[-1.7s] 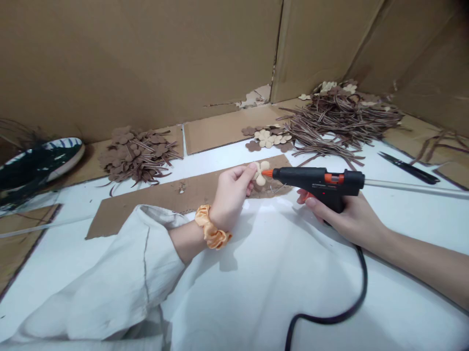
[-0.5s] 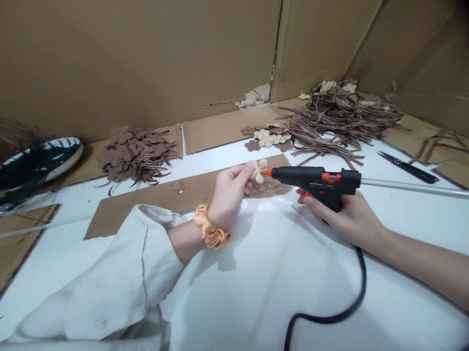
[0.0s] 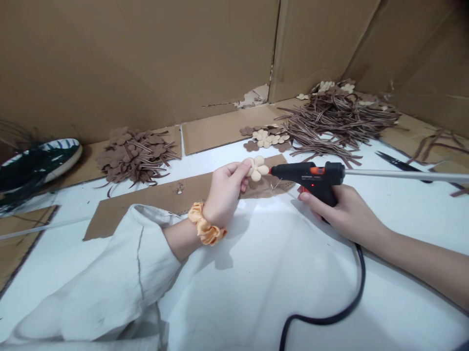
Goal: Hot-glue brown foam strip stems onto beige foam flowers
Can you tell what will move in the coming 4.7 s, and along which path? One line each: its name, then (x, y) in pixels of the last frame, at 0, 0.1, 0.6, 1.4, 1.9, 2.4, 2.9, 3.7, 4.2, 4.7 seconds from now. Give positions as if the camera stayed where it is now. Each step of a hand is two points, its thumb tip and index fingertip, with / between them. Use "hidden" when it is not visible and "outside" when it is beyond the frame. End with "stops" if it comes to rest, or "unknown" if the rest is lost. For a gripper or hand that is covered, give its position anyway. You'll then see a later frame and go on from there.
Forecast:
brown foam strip: hidden hidden hidden hidden hidden (320, 143) (333, 138) (298, 201) (288, 205) (284, 204)
left hand: (253, 160)/(249, 182) (253, 160)/(249, 180) (249, 166)/(247, 184) (253, 181)/(248, 164) (253, 178)/(249, 166) (251, 169)/(245, 161) (247, 168)/(250, 187) (286, 203)/(289, 201) (286, 200)/(290, 208) (285, 200)/(284, 190)
right hand: (300, 194)/(315, 207) (302, 189)/(317, 199) (303, 194)/(334, 204) (303, 190)/(336, 204) (323, 165)/(345, 182) (325, 143)/(319, 145) (337, 135)/(332, 138) (297, 211)/(297, 208) (286, 217)/(292, 206) (285, 219)/(289, 207)

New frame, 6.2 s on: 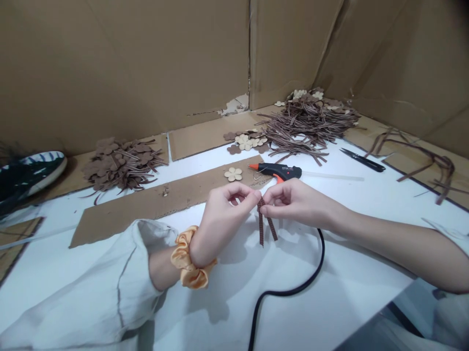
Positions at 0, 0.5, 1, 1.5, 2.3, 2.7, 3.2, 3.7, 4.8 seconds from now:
brown foam strip: (262, 208) (261, 206) (260, 206) (260, 206) (263, 202) (263, 204) (259, 207) (261, 208) (270, 197)
left hand: (260, 193)/(258, 204) (257, 189)/(255, 199) (255, 190)/(255, 199) (256, 192)/(253, 204) (252, 186)/(252, 192) (254, 190)/(254, 200) (250, 193)/(252, 201) (251, 195)/(251, 205) (223, 163)/(230, 165)
right hand: (259, 219)/(269, 218) (260, 213)/(264, 219) (258, 212)/(263, 219) (254, 202)/(260, 207) (258, 200)/(267, 202) (257, 203)/(263, 205) (257, 205)/(256, 207) (254, 203)/(261, 207) (265, 189)/(269, 193)

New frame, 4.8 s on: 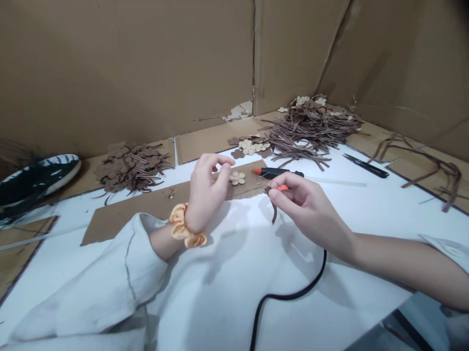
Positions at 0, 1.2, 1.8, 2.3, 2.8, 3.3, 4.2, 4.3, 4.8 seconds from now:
beige foam flower: (237, 177) (253, 181) (258, 188) (259, 189) (260, 189) (262, 190) stops
brown foam strip: (273, 201) (273, 198) (278, 205) (279, 207) (280, 208) (280, 208) (281, 209) (281, 209) (284, 212)
left hand: (228, 167)/(234, 169) (253, 185)/(252, 186) (254, 191)/(252, 200) (254, 192)/(255, 200) (256, 194)/(256, 200) (258, 195)/(262, 199) (259, 194)/(262, 198) (259, 194)/(261, 198) (267, 197)/(263, 202)

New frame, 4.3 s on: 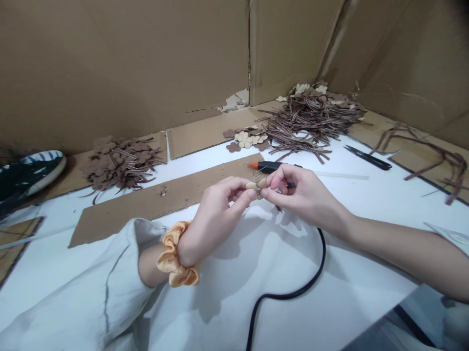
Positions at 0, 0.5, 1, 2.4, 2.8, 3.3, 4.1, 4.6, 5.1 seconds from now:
beige foam flower: (258, 187) (259, 188) (258, 191) (259, 189) (260, 193) (259, 197) (260, 195) (260, 200) (259, 195)
brown foam strip: (278, 206) (282, 209) (282, 214) (270, 208) (271, 216) (270, 217) (272, 217) (272, 221) (270, 220)
left hand: (255, 191)/(257, 195) (263, 194)/(259, 199) (261, 195)/(252, 204) (254, 184)/(251, 200) (257, 193)/(249, 205) (256, 193)/(248, 206) (254, 194)/(247, 205) (253, 198)/(248, 210) (250, 194)/(245, 206)
right hand: (261, 193)/(274, 189) (260, 192)/(266, 191) (256, 201)/(267, 196) (257, 197)/(264, 195) (257, 205)/(266, 209) (257, 207)/(261, 211) (254, 208)/(262, 206) (256, 208)/(265, 212) (254, 212)/(260, 209)

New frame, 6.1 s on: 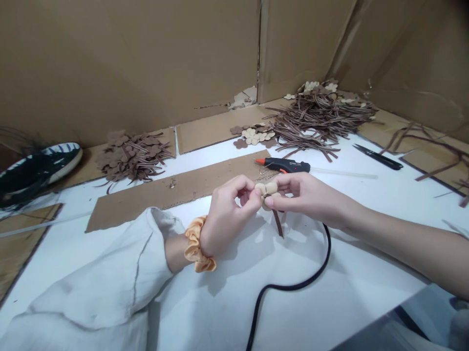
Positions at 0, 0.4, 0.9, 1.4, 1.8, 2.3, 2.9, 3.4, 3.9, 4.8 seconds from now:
beige foam flower: (266, 193) (267, 195) (266, 192) (264, 193) (257, 182) (235, 163) (232, 154) (236, 159) (235, 158) (247, 162)
brown foam strip: (276, 215) (278, 216) (278, 214) (273, 215) (276, 201) (252, 181) (247, 174) (247, 178) (248, 174) (262, 171)
left hand: (258, 190)/(252, 201) (261, 193)/(255, 204) (259, 191)/(253, 203) (257, 189)/(251, 202) (260, 183)/(253, 196) (241, 161)/(243, 170) (241, 148)/(242, 162) (246, 158)/(243, 163) (242, 156)/(240, 163) (252, 164)/(251, 180)
right hand: (262, 204)/(269, 205) (264, 202)/(275, 206) (263, 205)/(270, 205) (261, 206)/(270, 205) (259, 205)/(269, 211) (265, 192)/(260, 200) (262, 198)/(255, 200) (267, 184)/(264, 198) (275, 182)/(269, 195) (261, 190)/(267, 189)

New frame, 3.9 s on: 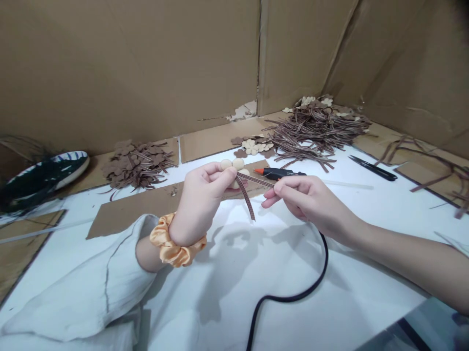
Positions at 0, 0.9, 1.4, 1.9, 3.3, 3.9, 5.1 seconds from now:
beige foam flower: (236, 170) (247, 174) (244, 175) (246, 179) (234, 164) (240, 164) (233, 163)
brown foam strip: (248, 185) (261, 183) (259, 186) (258, 193) (244, 179) (246, 181) (238, 182)
left hand: (243, 168)/(241, 175) (251, 176)/(251, 191) (249, 179)/(244, 193) (249, 181)/(247, 191) (238, 162)/(240, 172) (244, 167)/(248, 173) (240, 159)/(235, 169)
right hand: (274, 193)/(268, 205) (260, 200)/(266, 199) (264, 196)/(267, 210) (261, 212)/(265, 222) (266, 186)/(264, 196) (272, 183)/(260, 192) (266, 205)/(255, 207)

